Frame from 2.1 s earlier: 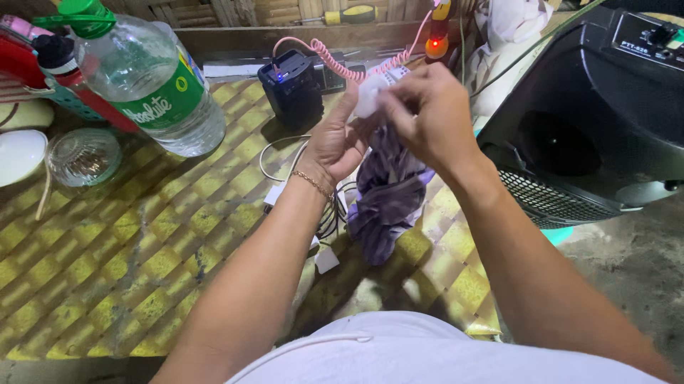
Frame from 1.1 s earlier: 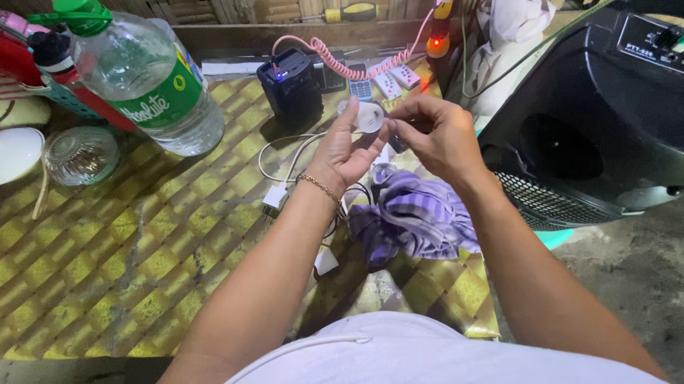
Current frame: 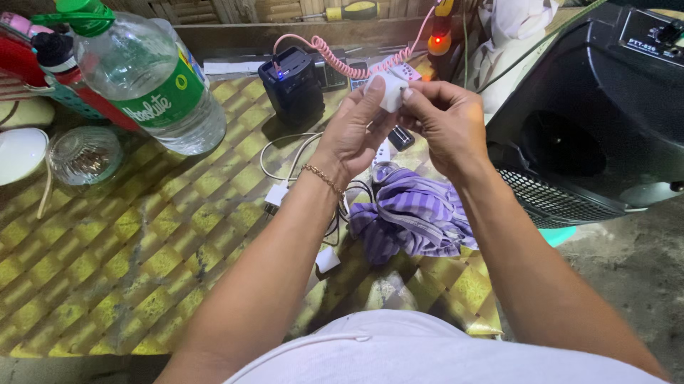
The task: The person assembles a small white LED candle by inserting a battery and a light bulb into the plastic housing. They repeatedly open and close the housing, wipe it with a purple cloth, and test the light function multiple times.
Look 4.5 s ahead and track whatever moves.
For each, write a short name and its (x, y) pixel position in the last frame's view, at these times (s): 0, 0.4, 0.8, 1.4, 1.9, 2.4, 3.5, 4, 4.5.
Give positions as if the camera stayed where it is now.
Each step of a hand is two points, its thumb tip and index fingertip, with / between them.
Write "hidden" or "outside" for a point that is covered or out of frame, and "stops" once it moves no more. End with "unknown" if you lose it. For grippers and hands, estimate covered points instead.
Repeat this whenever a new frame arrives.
white LED candle: (388, 92) (388, 80) (405, 63) (429, 65) (425, 71) (427, 82) (408, 97) (384, 115) (391, 132)
left hand: (375, 81)/(384, 82) (377, 79)/(393, 73) (406, 78)/(392, 47) (444, 90)/(428, 40) (439, 91)/(423, 44) (441, 101)/(426, 58) (418, 121)/(406, 77) (386, 141)/(391, 101) (391, 158)/(397, 133)
right hand: (409, 92)/(407, 88) (402, 88)/(409, 78) (428, 82)/(431, 71) (448, 93)/(437, 84) (443, 89)/(433, 89) (441, 98)/(433, 97) (412, 113)/(409, 94) (380, 137)/(385, 123) (401, 148)/(400, 135)

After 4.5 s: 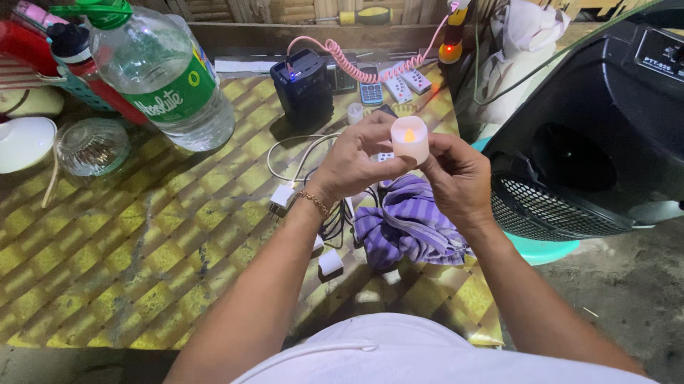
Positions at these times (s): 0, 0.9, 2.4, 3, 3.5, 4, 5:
white LED candle: (409, 140) (391, 106) (391, 113) (388, 117) (392, 116) (390, 113) (391, 131)
left hand: (408, 165)/(415, 140) (383, 110)/(388, 85) (382, 114)/(389, 99) (382, 116)/(388, 105) (380, 115)/(392, 105) (384, 112)/(387, 101) (382, 133)/(384, 120)
right hand: (417, 155)/(417, 142) (410, 106)/(412, 96) (407, 118)/(416, 106) (403, 114)/(412, 109) (407, 117)/(415, 105) (404, 116)/(416, 104) (412, 118)/(407, 100)

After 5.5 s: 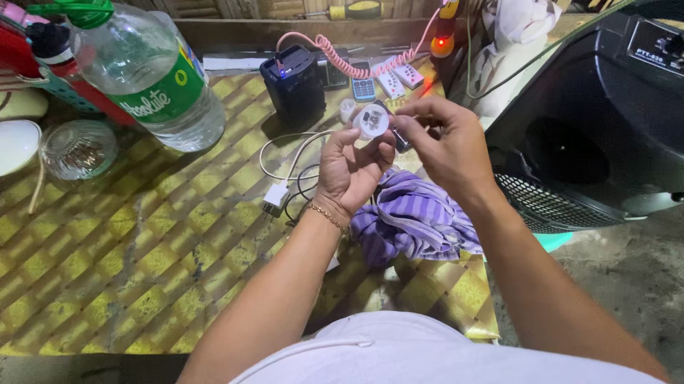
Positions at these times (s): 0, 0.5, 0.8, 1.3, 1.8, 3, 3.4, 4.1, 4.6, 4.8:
white LED candle: (371, 121) (371, 119) (377, 128) (381, 130) (384, 129) (385, 128) (372, 131) (378, 159) (398, 159) (397, 159)
left hand: (357, 129)/(372, 111) (360, 126)/(365, 105) (365, 123)/(370, 112) (369, 126)/(374, 118) (376, 121)/(379, 112) (377, 117)/(383, 116) (358, 125)/(370, 124) (366, 156)/(377, 157) (387, 155)/(395, 156) (390, 153)/(397, 154)
right hand: (400, 122)/(400, 117) (385, 126)/(390, 112) (389, 127)/(393, 119) (398, 130)/(396, 121) (396, 122)/(402, 119) (398, 125)/(408, 118) (417, 126)/(415, 128) (417, 212)/(413, 208) (417, 162)/(419, 154) (412, 161)/(413, 153)

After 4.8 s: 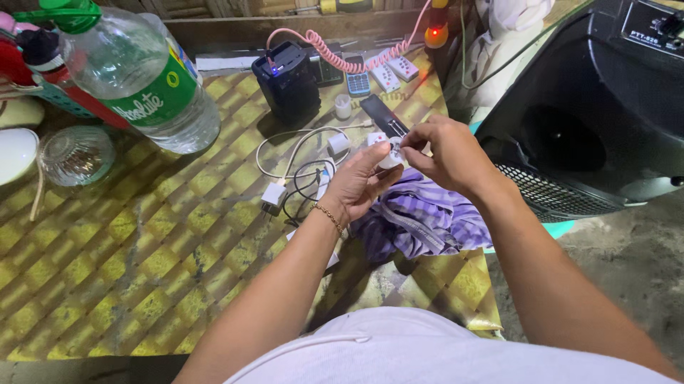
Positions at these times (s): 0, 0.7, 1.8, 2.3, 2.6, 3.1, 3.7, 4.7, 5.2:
white LED candle: (391, 153) (387, 158) (370, 205) (364, 202) (373, 201) (368, 205) (371, 205) (380, 199) (386, 188)
purple striped cloth: (419, 217) (419, 217) (413, 204) (405, 208) (406, 209) (406, 210) (403, 210) (406, 206) (418, 225)
left hand: (384, 146)/(391, 148) (384, 148)/(389, 151) (382, 183)/(381, 186) (373, 178)/(373, 184) (382, 174)/(385, 175) (381, 174)/(383, 181) (388, 175)/(385, 182) (393, 167)/(394, 173) (389, 213)/(387, 211)
right hand: (405, 154)/(407, 146) (400, 154)/(405, 147) (397, 185)/(399, 176) (402, 178)/(403, 175) (396, 179)/(392, 161) (388, 186)/(387, 164) (394, 188)/(396, 175) (398, 173)/(397, 169) (416, 174)/(415, 169)

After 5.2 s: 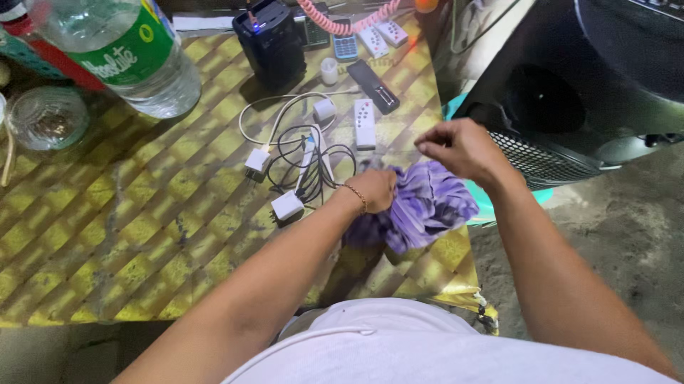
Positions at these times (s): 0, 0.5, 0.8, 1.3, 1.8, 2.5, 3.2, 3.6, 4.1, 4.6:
white LED candle: (386, 166) (396, 151) (380, 160) (375, 196) (370, 186) (367, 167) (372, 148) (374, 130) (377, 135) (383, 133)
purple striped cloth: (417, 205) (412, 209) (412, 209) (409, 214) (404, 213) (410, 201) (406, 206) stops
left hand: (387, 192)/(385, 190) (412, 110)/(411, 124) (397, 125)/(395, 136) (391, 165)/(388, 170) (383, 149)/(381, 158) (369, 130)/(369, 138) (367, 113)/(373, 117) (367, 115)/(371, 109) (375, 115)/(379, 116) (372, 114)/(378, 119)
right hand: (419, 151)/(417, 146) (420, 123)/(421, 114) (418, 132)/(417, 128) (398, 177)/(402, 179) (393, 162)/(392, 153) (423, 125)/(426, 125) (378, 124)/(381, 118) (395, 119)/(394, 119) (394, 138)/(389, 124) (403, 114)/(399, 111)

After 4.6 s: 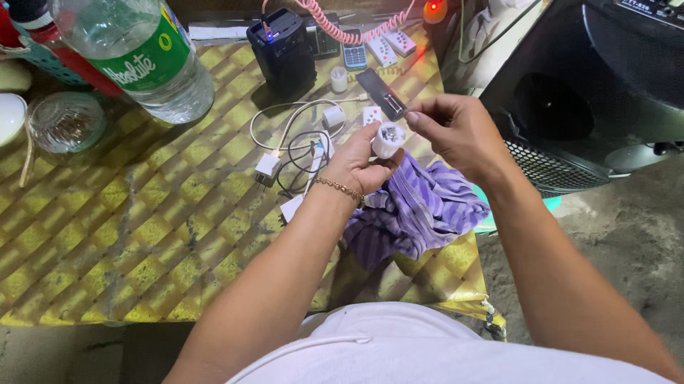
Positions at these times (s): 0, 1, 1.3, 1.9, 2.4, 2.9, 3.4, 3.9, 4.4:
white LED candle: (388, 139) (391, 133) (394, 129) (392, 124) (405, 113) (403, 109) (408, 100) (407, 101) (394, 102)
left hand: (378, 120)/(383, 125) (381, 110)/(385, 118) (385, 107)/(389, 114) (382, 101)/(388, 110) (388, 88)/(406, 99) (391, 85)/(410, 89) (391, 73)/(411, 71) (391, 75)/(408, 81) (377, 78)/(393, 85)
right hand: (408, 120)/(404, 117) (403, 127)/(406, 121) (405, 122)/(410, 113) (405, 124)/(407, 115) (409, 111)/(410, 104) (415, 107)/(413, 94) (414, 89)/(412, 84) (416, 92)/(407, 85) (440, 93)/(420, 68)

